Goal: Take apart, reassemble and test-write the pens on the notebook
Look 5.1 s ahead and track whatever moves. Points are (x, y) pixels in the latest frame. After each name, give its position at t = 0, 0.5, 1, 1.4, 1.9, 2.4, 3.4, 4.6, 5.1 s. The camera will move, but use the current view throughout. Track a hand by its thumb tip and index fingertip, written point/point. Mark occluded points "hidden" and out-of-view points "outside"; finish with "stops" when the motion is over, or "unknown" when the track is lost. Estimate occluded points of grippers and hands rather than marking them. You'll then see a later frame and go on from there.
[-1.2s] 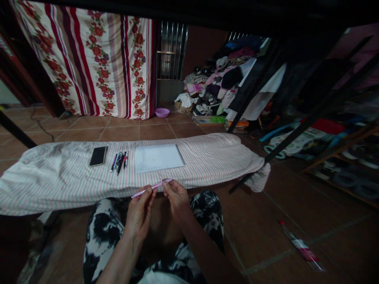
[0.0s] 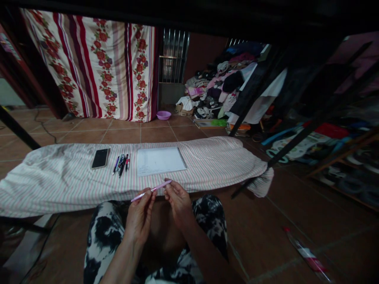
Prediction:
right hand: (167, 184)/(166, 181) (165, 186)/(164, 184) (166, 185)/(164, 183) (172, 183)/(170, 181) (175, 183)/(170, 180) (173, 183)/(170, 181) (174, 183)/(172, 182) stops

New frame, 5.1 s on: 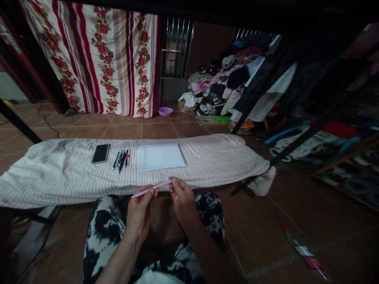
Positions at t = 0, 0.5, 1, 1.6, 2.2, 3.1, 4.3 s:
pink pen: (152, 189) (154, 188) (154, 188) (165, 187) (164, 189) (162, 193) (167, 185)
left hand: (155, 189)/(151, 187) (157, 188)/(153, 186) (158, 188)/(155, 185) (153, 190)/(163, 186) (154, 196)/(161, 189) (151, 208)/(155, 198) (164, 205)/(167, 197)
right hand: (173, 178)/(171, 181) (176, 178)/(173, 179) (174, 178)/(171, 178) (179, 174)/(176, 179) (176, 173)/(174, 179) (172, 175)/(169, 170) (169, 183)/(161, 176)

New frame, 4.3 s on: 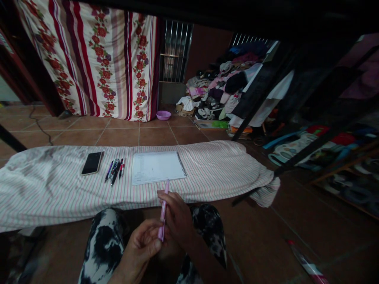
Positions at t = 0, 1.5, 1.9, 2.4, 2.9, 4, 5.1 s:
pink pen: (164, 210) (172, 163) (173, 163) (172, 163) (173, 163) (171, 165) (182, 159)
left hand: (161, 241)/(164, 226) (161, 186)/(165, 180) (162, 185)/(166, 180) (162, 184)/(166, 179) (162, 183)/(166, 179) (165, 179)/(166, 178) (166, 170)/(165, 171)
right hand: (166, 207)/(158, 198) (166, 165)/(165, 170) (167, 165)/(165, 170) (167, 165)/(166, 172) (168, 166)/(166, 172) (174, 171)/(169, 161) (182, 163)/(182, 161)

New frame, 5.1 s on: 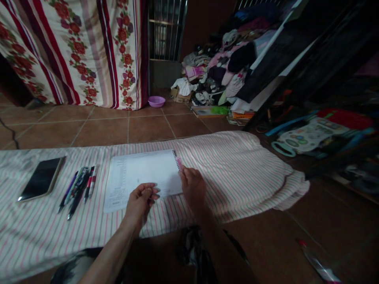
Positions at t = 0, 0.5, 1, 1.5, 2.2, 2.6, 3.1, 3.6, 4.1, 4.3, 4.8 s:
pink pen: (181, 169) (221, 157) (234, 158) (226, 158) (226, 159) (219, 158) stops
left hand: (155, 188)/(154, 186) (158, 191)/(158, 189) (161, 192)/(159, 191) stops
right hand: (181, 172)/(180, 167) (222, 162)/(224, 160) (236, 160)/(236, 160) (227, 158)/(227, 158) (226, 161)/(226, 159) (198, 155)/(198, 153) (141, 182)/(137, 181) (140, 184)/(136, 182) (140, 182)/(136, 181) (140, 181)/(135, 180) (141, 179)/(136, 179)

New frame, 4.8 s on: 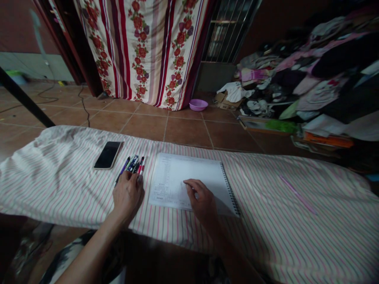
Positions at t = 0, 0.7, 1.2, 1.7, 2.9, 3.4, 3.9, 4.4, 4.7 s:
white pen with red band: (142, 169) (149, 171) (151, 166) (172, 173) (177, 183) (172, 176) (162, 178) (171, 190) (176, 184)
left hand: (138, 179)/(139, 176) (148, 176)/(145, 175) (155, 173)/(155, 172) (171, 184)/(173, 181) (166, 187)/(173, 181) (166, 181)/(166, 179) (175, 186)/(172, 183) (182, 192)/(180, 188) (174, 183)/(174, 182)
right hand: (189, 186)/(183, 183) (192, 186)/(185, 184) (191, 186)/(185, 184) (189, 183)/(183, 181) (199, 181)/(183, 181) (198, 180)/(181, 181) (184, 185)/(175, 192) (190, 183)/(186, 185) (195, 181)/(191, 180)

